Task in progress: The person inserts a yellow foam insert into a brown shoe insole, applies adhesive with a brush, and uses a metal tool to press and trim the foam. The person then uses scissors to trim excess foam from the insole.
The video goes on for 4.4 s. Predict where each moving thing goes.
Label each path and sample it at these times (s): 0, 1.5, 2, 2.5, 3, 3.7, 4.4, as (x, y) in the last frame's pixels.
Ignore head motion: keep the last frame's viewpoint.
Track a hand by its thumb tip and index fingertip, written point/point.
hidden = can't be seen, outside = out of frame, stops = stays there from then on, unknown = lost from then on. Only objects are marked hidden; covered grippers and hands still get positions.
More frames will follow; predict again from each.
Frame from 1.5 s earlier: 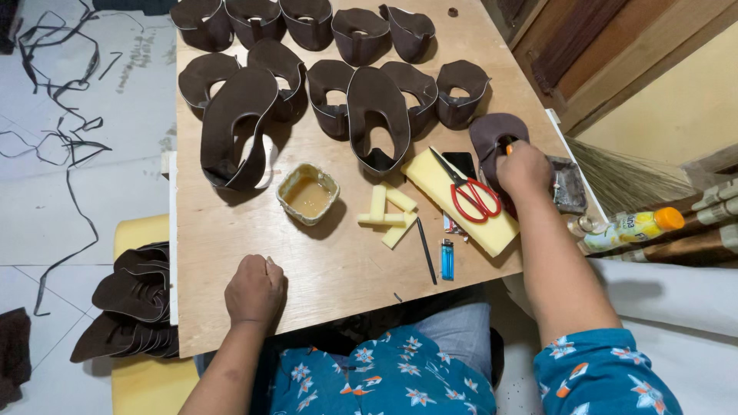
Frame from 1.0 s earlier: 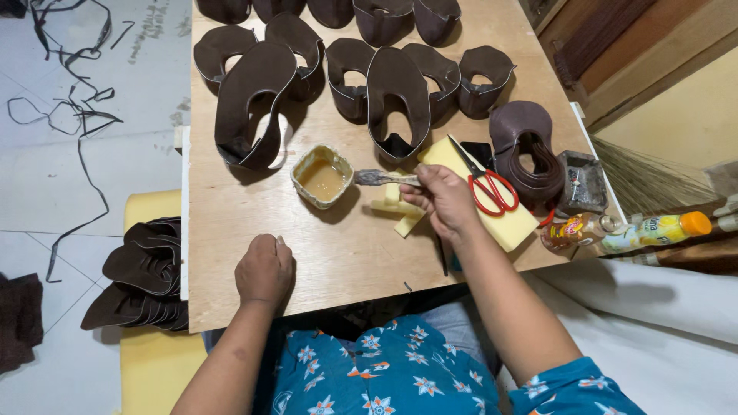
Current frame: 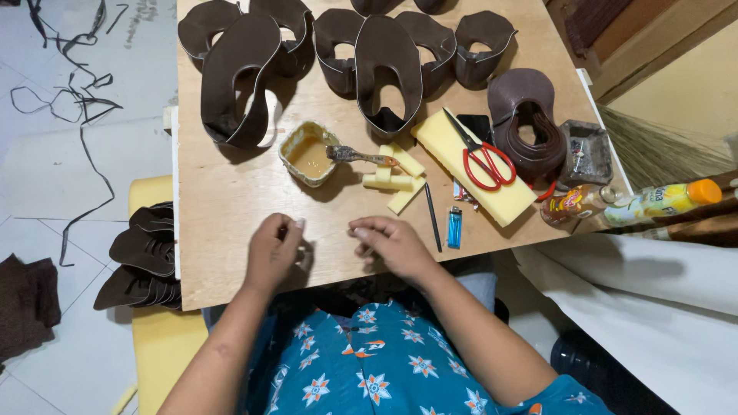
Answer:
left hand: (301, 223)/(297, 234) (340, 251)/(336, 219) (339, 256)/(324, 215) (347, 261)/(330, 219) (340, 255)/(316, 215) (350, 269)/(331, 229) (345, 284)/(335, 246)
right hand: (360, 232)/(351, 229) (346, 259)/(328, 242) (339, 264)/(330, 249) (344, 269)/(340, 255) (370, 243)/(370, 241) (365, 255)/(355, 248) (351, 281)/(345, 275)

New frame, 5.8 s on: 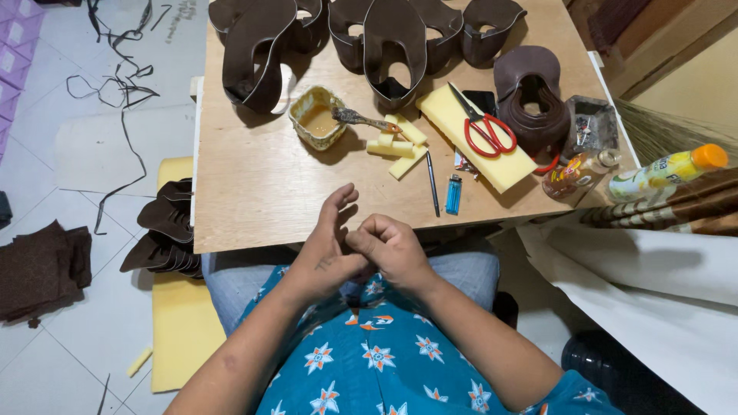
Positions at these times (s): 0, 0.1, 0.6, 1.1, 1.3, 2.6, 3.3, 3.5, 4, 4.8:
left hand: (370, 263)/(350, 189) (368, 252)/(346, 182) (363, 232)/(328, 172) (354, 224)/(303, 149) (345, 215)/(299, 147) (257, 161)/(324, 138) (271, 141)/(274, 149) (274, 131)/(271, 146) (286, 133)/(277, 141) (298, 148)/(288, 157)
right hand: (350, 234)/(353, 242) (365, 248)/(360, 245) (375, 206)/(359, 200) (393, 184)/(378, 208) (361, 220)/(351, 216) (348, 165)/(340, 132) (330, 151)/(333, 148) (326, 96)/(330, 92) outside outside

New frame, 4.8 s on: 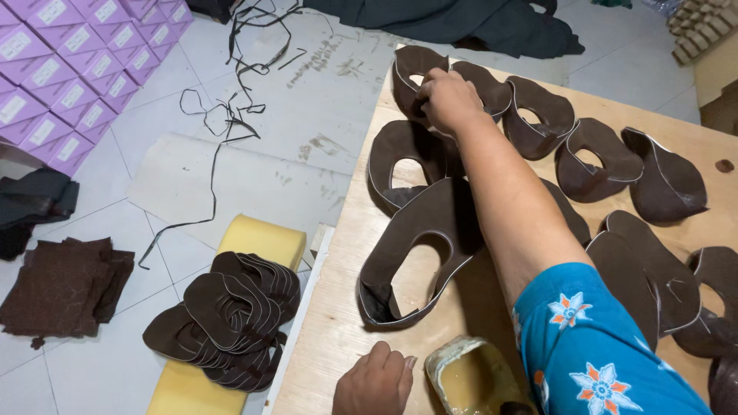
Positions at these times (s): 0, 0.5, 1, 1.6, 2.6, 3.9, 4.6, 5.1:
brown leather shoe upper: (415, 81) (426, 283) outside outside outside outside outside outside
square glue container: (475, 378) (475, 378) (475, 378) (474, 352) (502, 347) stops
left hand: (412, 365)/(395, 372) (399, 357)/(393, 352) outside outside outside outside outside outside
right hand: (427, 110)/(420, 101) (471, 302)/(472, 303) outside (453, 377)/(523, 332) outside outside outside outside

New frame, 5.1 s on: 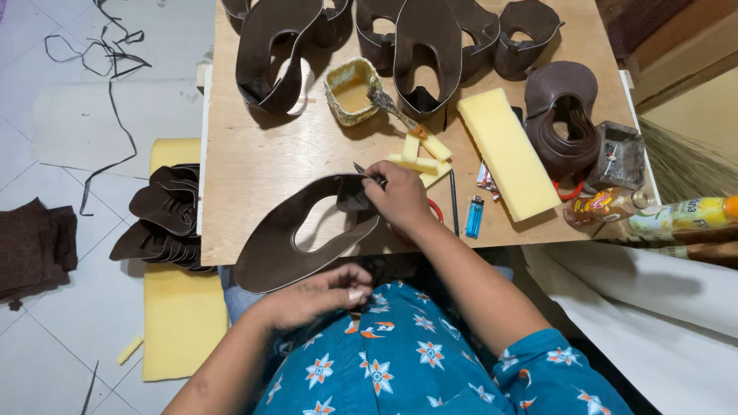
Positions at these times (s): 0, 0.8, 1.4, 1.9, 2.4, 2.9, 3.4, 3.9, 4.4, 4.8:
brown leather shoe upper: (309, 231) (301, 224) (303, 226) (293, 228) (292, 227) (290, 221) (297, 223) (290, 218) (298, 221) (297, 225)
small yellow foam strip: (414, 164) (397, 156) (407, 179) (333, 196) (333, 193) (349, 209) (354, 216) (332, 201) (345, 190) (342, 195)
left hand: (359, 291)/(371, 285) (333, 202)/(324, 202) (332, 201)/(330, 191) (335, 200)/(326, 180) (342, 207)/(328, 180) (349, 213)/(342, 194) (356, 222)/(355, 210) (334, 211)/(327, 196) (336, 211)/(328, 184) (339, 213)/(341, 193)
right hand: (366, 182)/(370, 173) (412, 150)/(414, 141) (428, 178)/(425, 164) (357, 203)/(358, 187) (353, 200)/(356, 199) (353, 202)/(364, 197) (356, 195)/(361, 178) (344, 208)/(355, 200) (352, 191)/(361, 193) (353, 203)/(366, 204)

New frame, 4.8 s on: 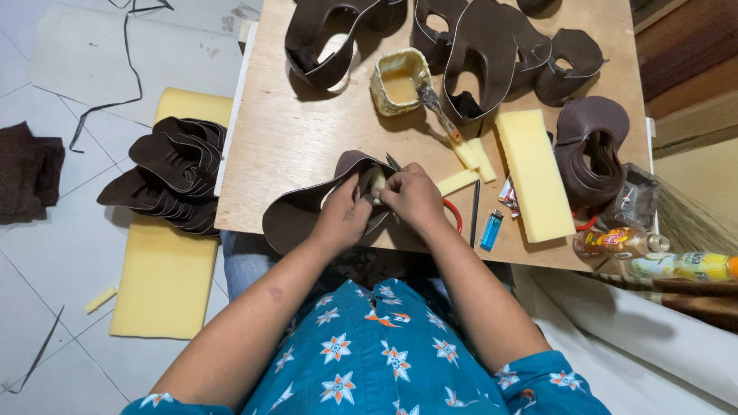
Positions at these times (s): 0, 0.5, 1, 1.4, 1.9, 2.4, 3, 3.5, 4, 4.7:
brown leather shoe upper: (318, 204) (317, 207) (312, 203) (310, 202) (310, 209) (309, 204) (304, 205) (304, 209) (314, 211) (310, 212)
small yellow foam strip: (376, 183) (370, 186) (364, 177) (366, 189) (370, 201) (366, 193) (362, 188) (363, 190) (367, 195) (355, 167)
left hand: (365, 200)/(370, 181) (369, 203)/(370, 197) (361, 190)/(367, 167) (355, 191)/(365, 175) (361, 202)/(369, 188) (350, 182)/(351, 173) (348, 186)/(342, 180) (353, 198)/(345, 191) (364, 206)/(367, 194) (356, 195)/(352, 184)
right hand: (376, 194)/(388, 197) (379, 202)/(383, 199) (362, 183)/(370, 173) (364, 180)/(369, 174) (369, 178)/(374, 160) (364, 179)/(368, 169) (371, 182)/(369, 171) (371, 191)/(371, 172) (372, 203)/(375, 177) (355, 179)/(365, 163)

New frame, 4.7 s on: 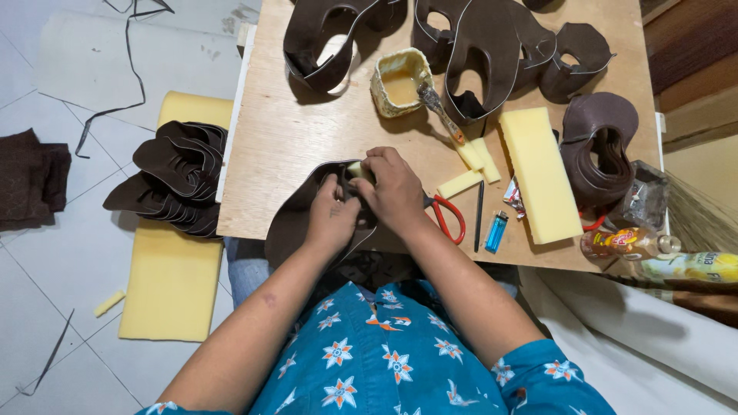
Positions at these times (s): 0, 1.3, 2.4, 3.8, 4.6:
brown leather shoe upper: (311, 217) (312, 221) (314, 221) (342, 246) (362, 238)
small yellow foam strip: (356, 171) (363, 190) (361, 194) (358, 188) (356, 184)
left hand: (358, 199)/(354, 187) (362, 205)/(349, 203) (363, 204)/(353, 202) (341, 206)/(359, 170) (344, 204)/(352, 182)
right hand: (356, 183)/(366, 166) (373, 195)/(382, 193) (373, 211)/(372, 197) (376, 207)/(362, 181) (367, 197)/(370, 185)

